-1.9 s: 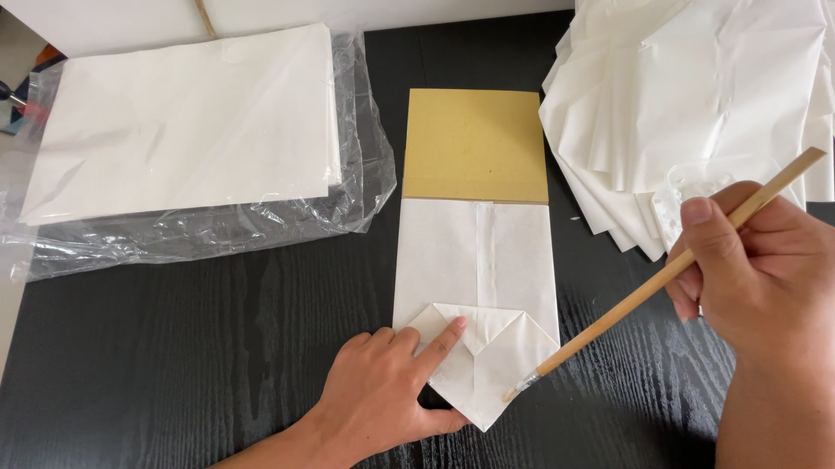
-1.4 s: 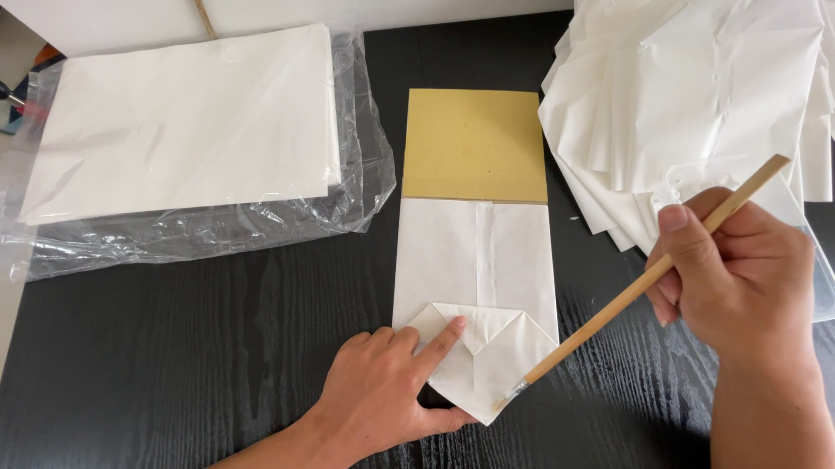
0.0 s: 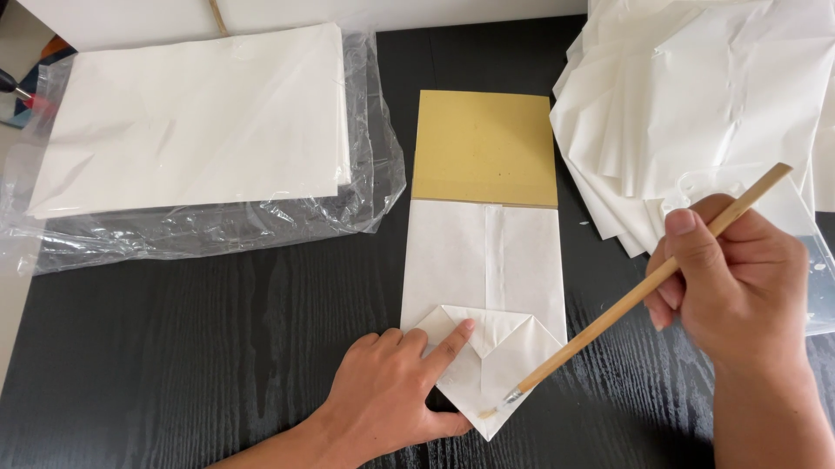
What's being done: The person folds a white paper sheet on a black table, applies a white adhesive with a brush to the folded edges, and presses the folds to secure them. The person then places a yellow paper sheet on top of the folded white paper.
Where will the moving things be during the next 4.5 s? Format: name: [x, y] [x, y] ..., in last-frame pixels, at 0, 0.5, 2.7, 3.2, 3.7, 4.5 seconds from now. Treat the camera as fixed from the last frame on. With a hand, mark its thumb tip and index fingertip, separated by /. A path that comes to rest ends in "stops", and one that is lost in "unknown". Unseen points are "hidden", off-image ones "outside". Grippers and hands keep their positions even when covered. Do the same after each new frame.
wooden glue brush: [639, 292] [632, 297] outside [834, 389] [830, 392] [826, 389]
left hand: [474, 422]/[467, 323] [472, 424]/[466, 322] [473, 399]/[459, 325] [467, 372]/[449, 336] [479, 348]/[468, 302] outside/[475, 370]
right hand: [679, 208]/[675, 261] [668, 211]/[672, 268] outside outside [792, 451]/outside [499, 452]/[509, 378]

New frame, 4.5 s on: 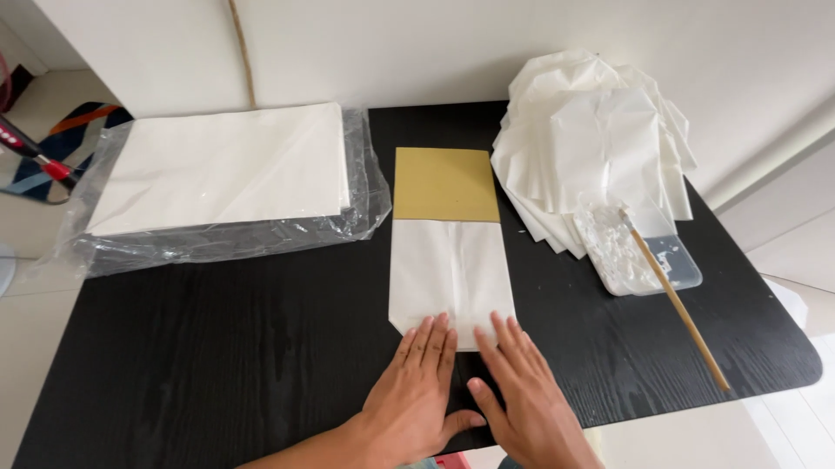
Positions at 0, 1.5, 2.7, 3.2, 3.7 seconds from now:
folded white paper bag: [451, 284] [438, 333] [448, 396] [428, 416] [404, 439]
yellow cardboard template: [445, 185] [431, 224] [440, 310] [441, 325] [439, 330]
left hand: [487, 416]/[454, 330] [516, 387]/[469, 316] [472, 458]/[472, 435] unknown
right hand: [475, 383]/[479, 330] [425, 184]/[452, 182] [461, 302]/[466, 278] [420, 244]/[446, 241] [465, 213]/[490, 248]

